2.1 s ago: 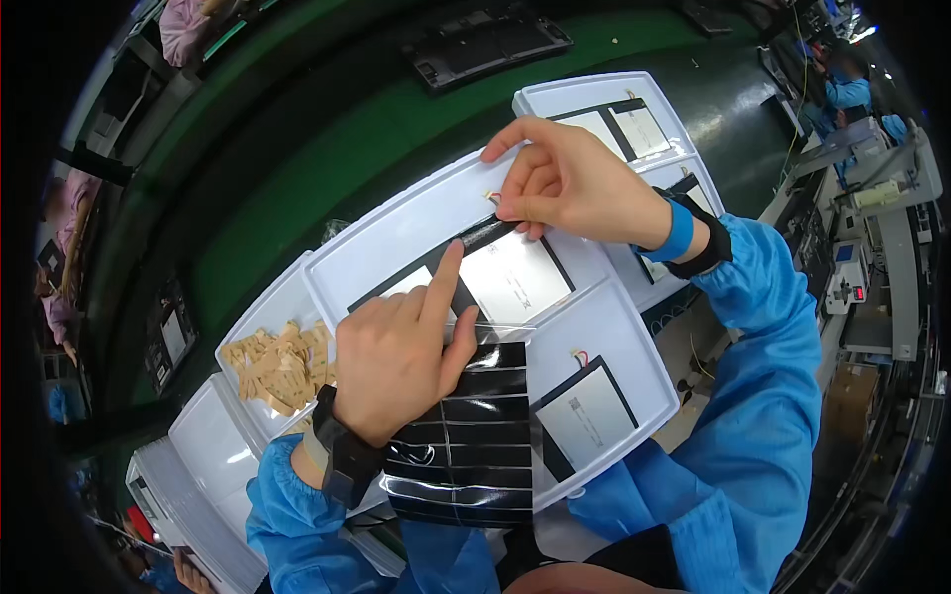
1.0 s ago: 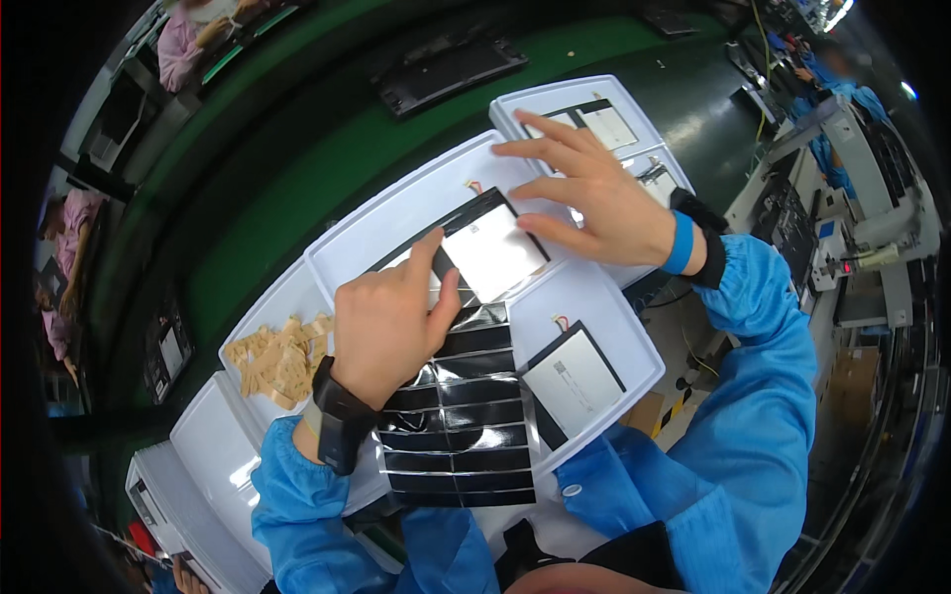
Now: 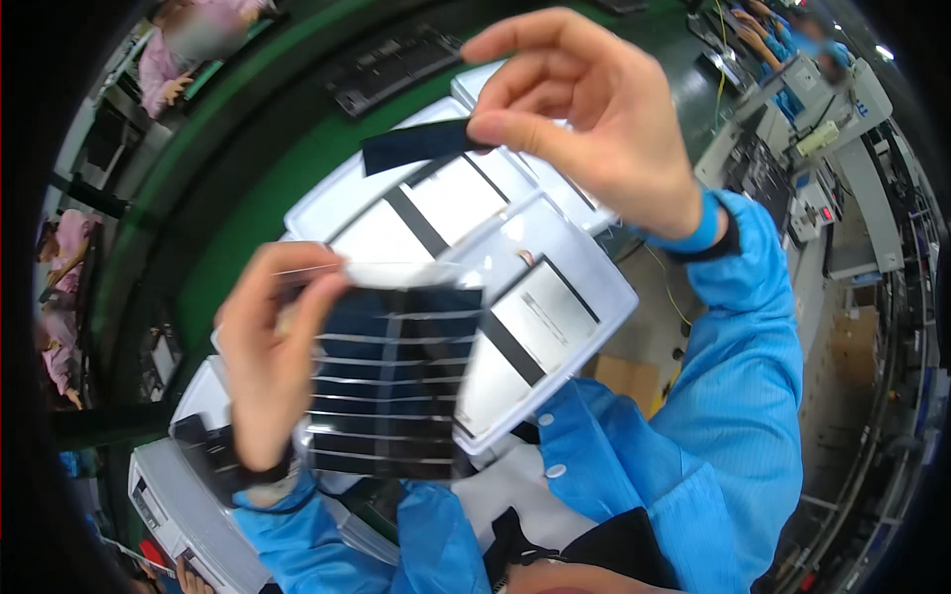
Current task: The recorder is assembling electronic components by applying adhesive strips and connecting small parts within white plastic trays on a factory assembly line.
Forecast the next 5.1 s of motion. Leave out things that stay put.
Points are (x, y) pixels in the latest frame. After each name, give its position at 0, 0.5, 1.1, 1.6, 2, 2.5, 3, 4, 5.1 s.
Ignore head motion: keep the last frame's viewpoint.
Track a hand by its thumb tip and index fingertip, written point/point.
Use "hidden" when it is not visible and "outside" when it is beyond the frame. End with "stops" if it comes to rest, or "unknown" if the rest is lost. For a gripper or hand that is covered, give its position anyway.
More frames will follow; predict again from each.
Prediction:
sheet of black adhesive strips: (391, 374) (452, 462) (459, 457) (452, 466) (404, 480) (414, 485) (415, 455) (378, 400) (393, 362)
black adhesive strip: (431, 168) (431, 168) (431, 168) (431, 168) (424, 169) (433, 111) (561, 22) hidden hidden
black adhesive strip: (423, 144) (516, 294) (512, 292) (508, 289) (514, 285) (535, 267) (631, 114) hidden hidden
white tray holding two batteries: (464, 255) (464, 255) (464, 255) (464, 255) (451, 274) (456, 235) (569, 101) (566, 120) (550, 89)
stack of white battery trays: (550, 178) (550, 178) (550, 178) (550, 178) (550, 178) (550, 178) (550, 178) (550, 146) (498, 129)
left hand: (339, 276)/(329, 263) (485, 371)/(484, 353) (477, 365)/(499, 304) (473, 365)/(481, 311) (406, 373)/(382, 396) (378, 364)/(360, 398) (379, 323)/(376, 358) (296, 354)/(307, 319) (350, 309)/(349, 306)
right hand: (482, 123)/(475, 64) (533, 272)/(507, 222) (523, 276)/(509, 226) (565, 295)/(544, 265) (570, 245)/(576, 223) (589, 214)/(585, 190) (668, 96)/(652, 74) (632, 118)/(629, 103) (588, 128)/(579, 124)

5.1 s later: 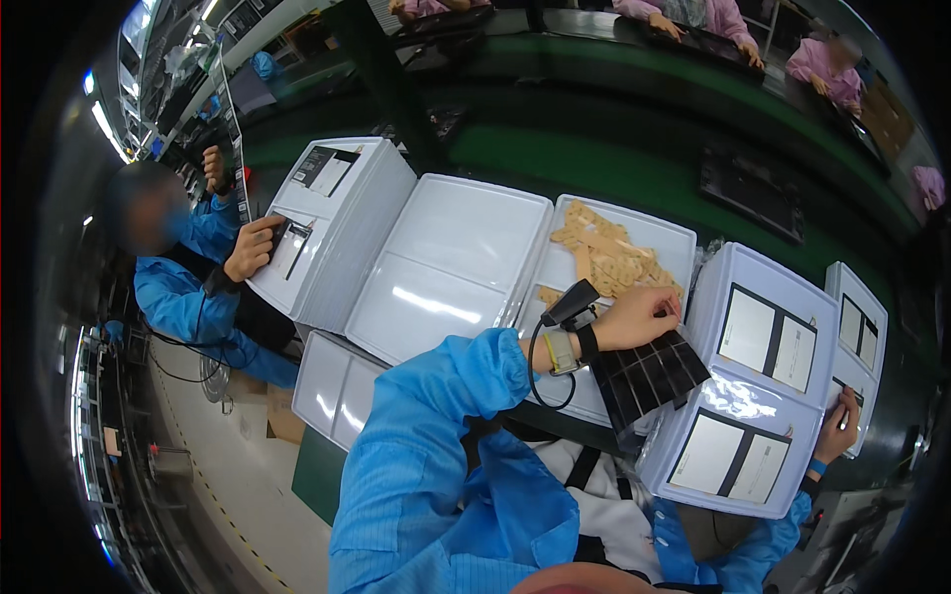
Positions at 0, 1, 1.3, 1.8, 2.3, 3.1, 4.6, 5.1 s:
sheet of black adhesive strips: (648, 377) (653, 376) (653, 377) (648, 375) (619, 378) (628, 382) (581, 341) (590, 334)
white tray holding two batteries: (856, 356) (860, 355) (860, 358) (855, 356) (839, 350) (842, 302) (785, 200) (785, 200)
stack of white battery trays: (851, 367) (857, 363) (857, 366) (850, 366) (822, 353) (823, 314) (770, 225) (770, 225)
empty white plastic tray: (449, 270) (449, 270) (449, 270) (449, 270) (449, 270) (449, 270) (439, 286) (206, 417)
left hand: (674, 321)/(674, 318) (677, 323)/(676, 316) (676, 325)/(675, 318) (673, 321)/(671, 317) (647, 323)/(649, 319) (659, 326)/(661, 321) (504, 321)/(483, 325) (268, 447)/(277, 467)
right hand: (845, 405)/(845, 396) (843, 402)/(848, 390) (825, 407)/(846, 386) (827, 432)/(829, 430) (837, 431)/(850, 415) (833, 390)/(859, 361) (578, 277)/(571, 261) (583, 268)/(577, 252)

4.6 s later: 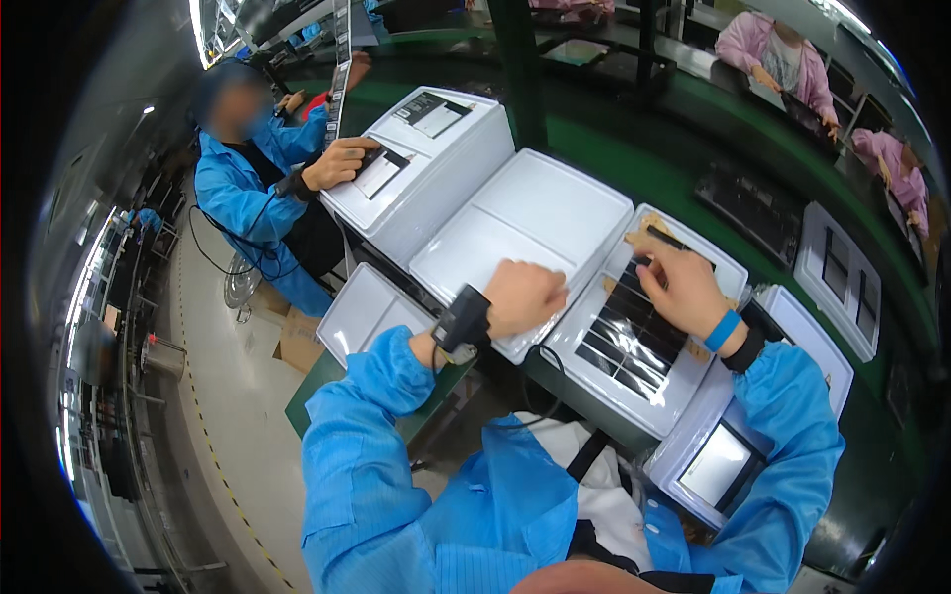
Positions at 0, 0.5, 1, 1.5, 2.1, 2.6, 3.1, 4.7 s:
empty white plastic tray: (520, 242) (298, 272) (384, 323) (416, 285) stops
flat black and silver battery: hidden (550, 217) (550, 217) (550, 217) (568, 198) (621, 198) (612, 186) (586, 167)
left hand: (566, 293)/(545, 292) (319, 329)/(316, 356) (402, 297)/(402, 315) (405, 257)/(403, 271) (559, 223)/(557, 175) (630, 177)/(620, 161) (608, 160)/(605, 161) (557, 136)/(610, 149)
right hand: (644, 271)/(641, 257) (650, 265)/(648, 250) (646, 270)/(644, 257) (645, 281)/(643, 271) (649, 270)/(645, 257) (668, 181)/(669, 173) (667, 181)/(666, 180) (653, 215)/(654, 206)

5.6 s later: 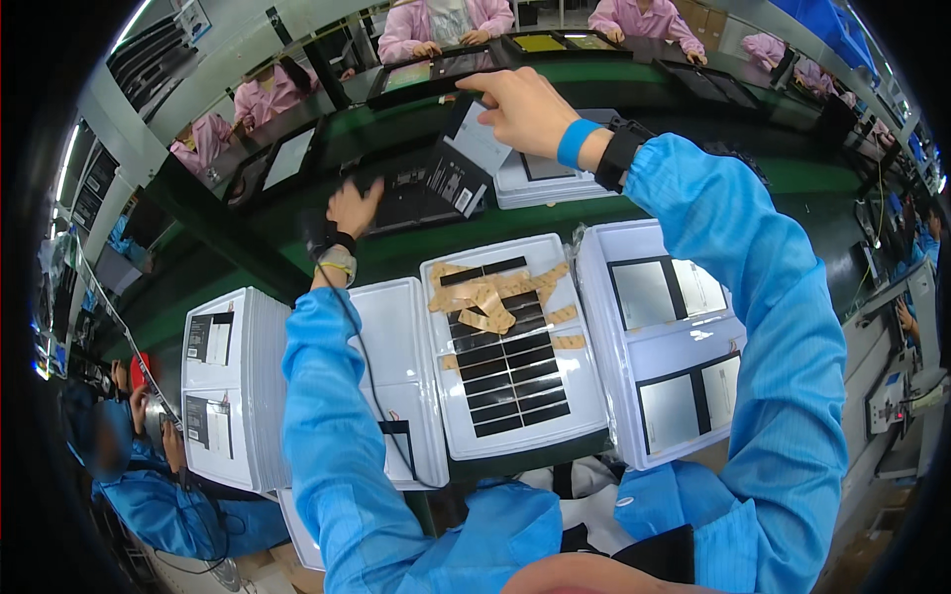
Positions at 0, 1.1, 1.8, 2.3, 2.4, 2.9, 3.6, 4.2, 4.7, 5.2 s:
flat black and silver battery: (468, 157) (427, 190) (423, 195) (418, 200) (409, 205) (402, 203) (353, 220) stops
flat black and silver battery: (394, 445) (394, 445) (394, 445) (394, 445) (394, 445) (394, 445) (394, 445) (397, 329) (420, 307) (426, 298)
left hand: (387, 188)/(355, 175) (408, 220)/(388, 175) (405, 234)/(389, 181) (412, 240)/(390, 187) (411, 233)/(389, 190) (402, 230)/(366, 197) (379, 433)/(374, 383) (392, 320)/(355, 277) (400, 290)/(398, 276) (436, 307)/(405, 272)
right hand: (484, 113)/(466, 87) (454, 187)/(455, 162) (460, 222)/(447, 166) (449, 219)/(449, 176) (436, 231)/(425, 195) (430, 229)/(419, 206) (481, 307)/(457, 298) (420, 258)/(424, 274) (450, 243)/(437, 235) (434, 293)/(428, 284)

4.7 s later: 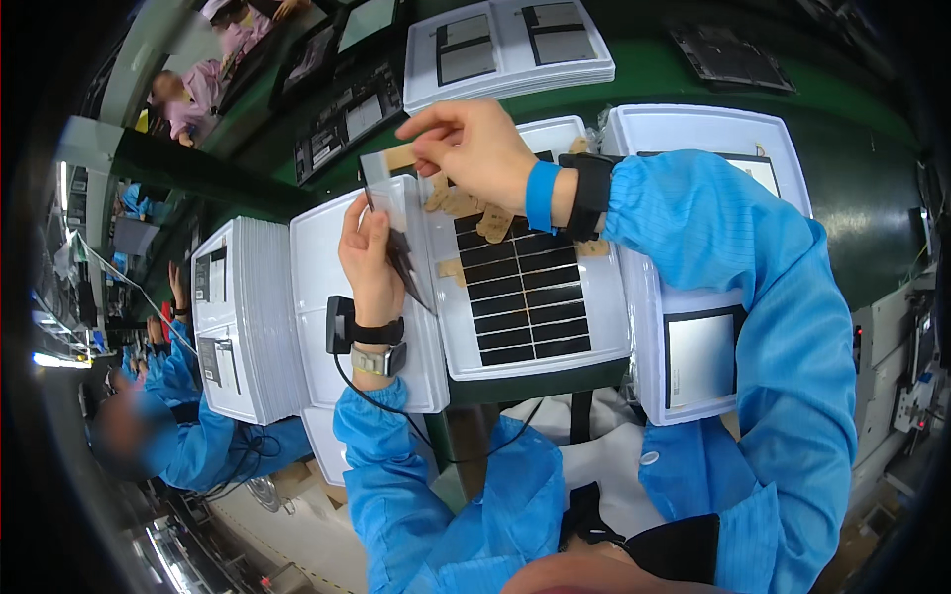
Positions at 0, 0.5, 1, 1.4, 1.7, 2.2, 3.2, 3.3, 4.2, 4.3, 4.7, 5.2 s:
flat black and silver battery: (392, 227) (390, 217) (373, 234) (346, 237) (352, 238) (340, 248) (654, 9) (659, 10) (613, 51) (614, 52) (594, 51) (588, 62)
tan backing paper strip: hidden hidden hidden (399, 258) (409, 268) (490, 213) hidden hidden hidden hidden hidden hidden
left hand: (372, 210)/(375, 193) (408, 226)/(378, 187) (374, 220)/(360, 191) (325, 227)/(348, 191) (320, 230)/(354, 186) (301, 235)/(350, 189) (630, 53)/outside (638, 53)/outside (587, 90)/(563, 24) (586, 90)/(562, 26) (583, 94)/(571, 38) (573, 85)/(543, 45)
right hand: (420, 147)/(404, 140) (398, 211)/(393, 200) (407, 253)/(402, 239) (410, 241)/(409, 226) (419, 258)/(416, 249) (486, 158)/(483, 141) outside outside (634, 50)/(636, 33) (631, 52)/(634, 35) (644, 81)/(627, 31) (653, 86)/(623, 30)

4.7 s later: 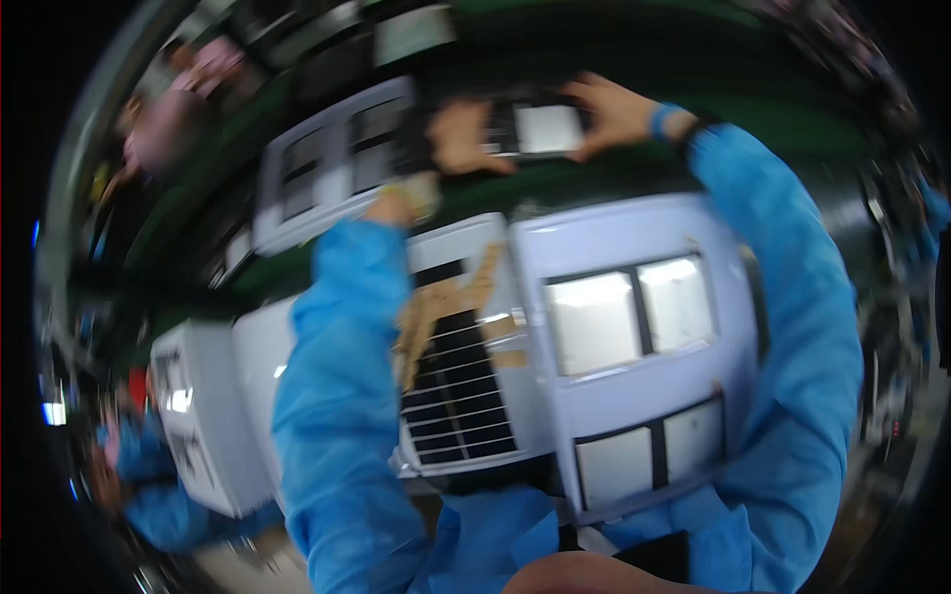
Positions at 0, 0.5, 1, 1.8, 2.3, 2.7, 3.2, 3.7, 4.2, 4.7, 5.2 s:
flat black and silver battery: (528, 129) (511, 143) (529, 137) (395, 205) stops
left hand: (518, 170)/(507, 104) (509, 157)/(480, 107) (527, 109)/(515, 89) (366, 204)/(368, 201) (341, 202)/(366, 217) (307, 227)/(334, 245) (302, 444)/(285, 422) (317, 474)/(316, 464) (321, 476)/(317, 463) (315, 475)/(312, 463) (279, 457)/(279, 460)
right hand: (585, 151)/(569, 91) (595, 151)/(565, 87) (582, 155)/(542, 90) (566, 151)/(534, 97) (508, 261)/(506, 242) (507, 249)/(514, 245) (509, 243)/(517, 242) (506, 241)/(514, 241) (428, 390)/(394, 343) (352, 339)/(331, 300) (352, 390)/(354, 368)

